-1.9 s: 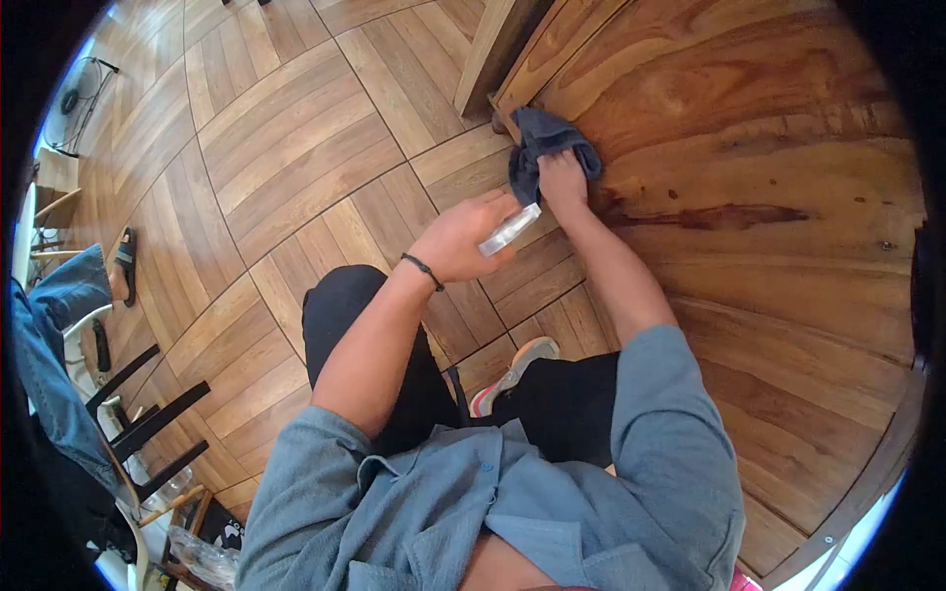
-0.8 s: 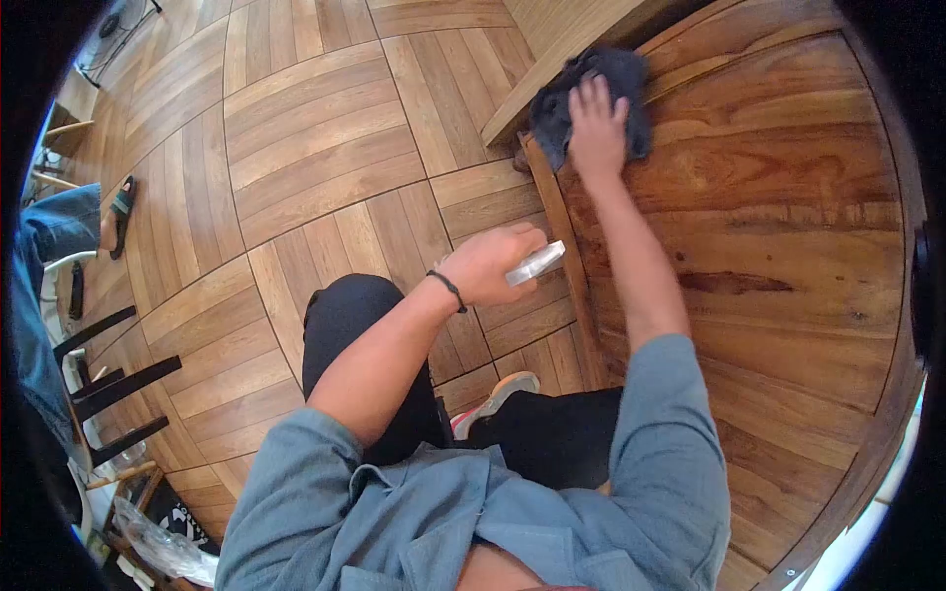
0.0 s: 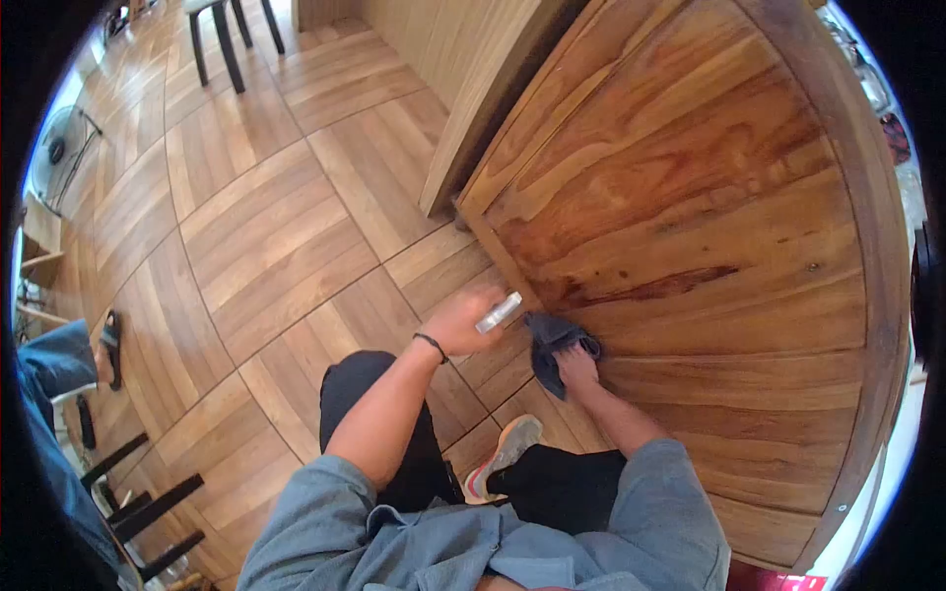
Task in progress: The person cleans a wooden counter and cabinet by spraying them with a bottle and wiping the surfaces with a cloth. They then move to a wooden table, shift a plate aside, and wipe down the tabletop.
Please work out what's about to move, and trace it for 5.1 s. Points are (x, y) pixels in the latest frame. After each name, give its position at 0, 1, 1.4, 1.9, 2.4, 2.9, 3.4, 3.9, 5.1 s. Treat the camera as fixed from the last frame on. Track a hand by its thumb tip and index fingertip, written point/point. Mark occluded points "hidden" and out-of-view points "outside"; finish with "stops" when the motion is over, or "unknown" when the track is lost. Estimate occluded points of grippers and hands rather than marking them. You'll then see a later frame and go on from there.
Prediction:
dark gray cloth: (559, 346) outside (830, 123) (843, 468) (821, 565) (825, 559) (846, 506) (860, 448) (849, 500)
clear spray bottle with white nozzle: (498, 315) (501, 312) (527, 479) hidden hidden hidden hidden hidden hidden
left hand: (498, 327)/(498, 309) (507, 326)/(503, 298) (538, 465)/(536, 448) unknown
right hand: (559, 364)/(555, 352) outside (818, 142)/(822, 77) (831, 488)/(846, 456) (807, 579)/(828, 558) (815, 571)/(830, 551) (841, 513)/(854, 493) (855, 457)/(864, 437) (844, 507)/(857, 487)

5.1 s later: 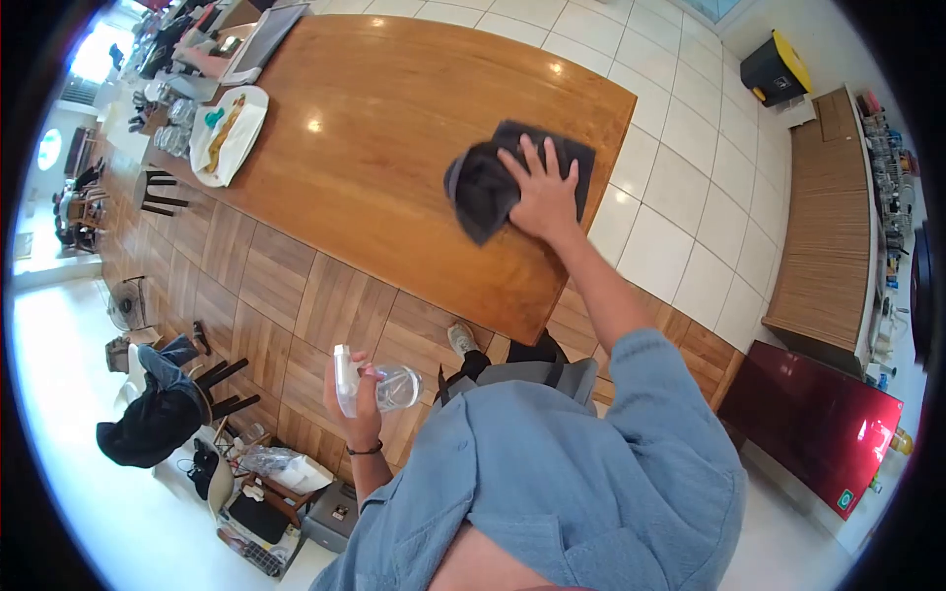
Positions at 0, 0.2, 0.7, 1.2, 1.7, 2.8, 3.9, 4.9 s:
dark gray cloth: (516, 179) (545, 85) (479, 166) (420, 225) (472, 56) (323, 178) (332, 124) (363, 39)
clear spray bottle with white nozzle: (378, 386) (414, 361) (391, 327) (304, 323) (334, 352) (311, 358) (312, 352) (303, 370)
left hand: (369, 371)/(358, 354) (398, 344)/(386, 331) (381, 312)/(368, 297) (299, 313)/(290, 298) (330, 338)/(323, 326) (307, 346)/(302, 338) (309, 341)/(304, 333) (298, 360)/(292, 352)
right hand: (516, 196)/(506, 153) (542, 99)/(539, 64) (480, 191)/(460, 152) (421, 249)/(402, 210) (470, 68)/(465, 36) (324, 202)/(308, 169) (330, 140)/(319, 111) (365, 51)/(356, 29)

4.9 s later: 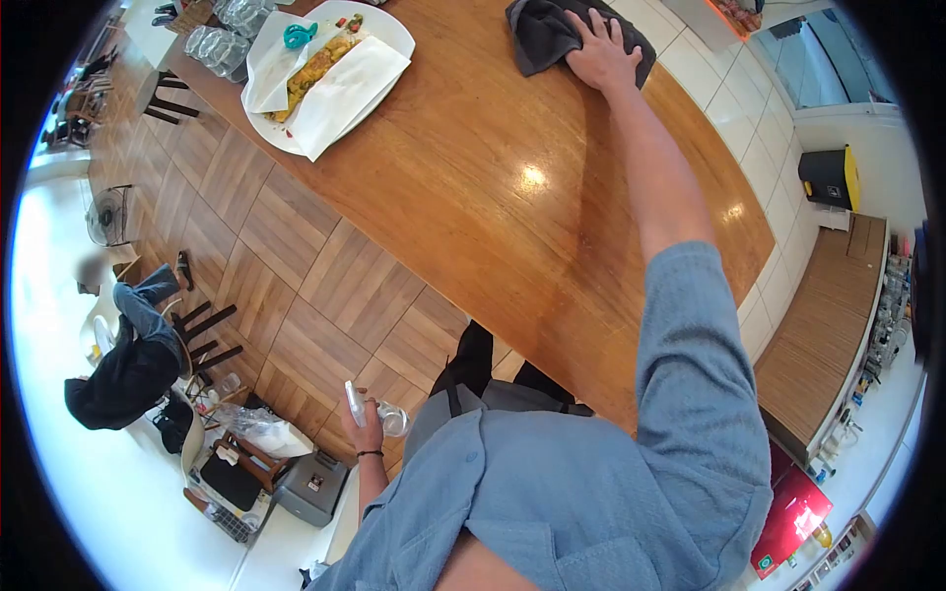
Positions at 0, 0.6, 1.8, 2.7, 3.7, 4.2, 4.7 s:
dark gray cloth: (576, 33) (399, 196) (647, 117) (652, 173) (689, 293) (649, 388) (607, 352)
clear spray bottle with white nozzle: (377, 414) (386, 412) (383, 391) (394, 386) (419, 387) (425, 425) (381, 359)
left hand: (370, 401)/(361, 388) (379, 399)/(371, 388) (381, 378)/(373, 365) (395, 373)/(391, 360) (425, 378)/(424, 364) (430, 417)/(427, 404) (387, 355)/(384, 341)
right hand: (574, 51)/(570, 14) (406, 225)/(367, 189) (641, 132)/(647, 93) (634, 187)/(654, 145) (672, 307)/(701, 275) (629, 405)/(663, 378) (578, 365)/(616, 331)

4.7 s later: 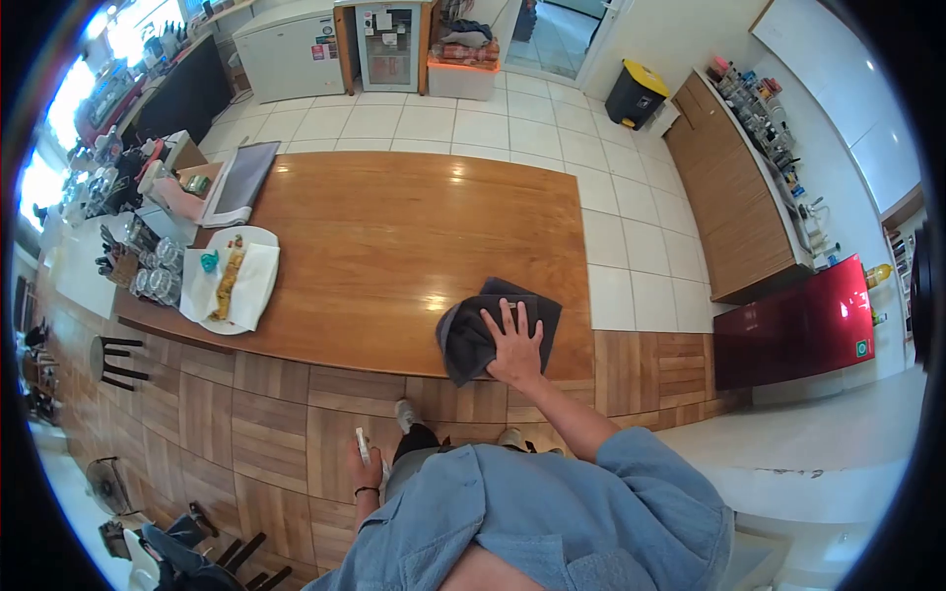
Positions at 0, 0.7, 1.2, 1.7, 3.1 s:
dark gray cloth: (495, 329) (389, 309) (543, 344) (579, 347) (541, 102)
clear spray bottle with white nozzle: (371, 457) (324, 436) (404, 439) (519, 452) (586, 223)
left hand: (373, 451)/(365, 442) (325, 426)/(319, 418) (407, 422)/(398, 422) (527, 442)/(516, 445) (585, 215)/(581, 222)
right hand: (487, 354)/(487, 311) (385, 332)/(378, 290) (537, 368)/(537, 329) (586, 373)/(568, 352) (539, 97)/(535, 106)

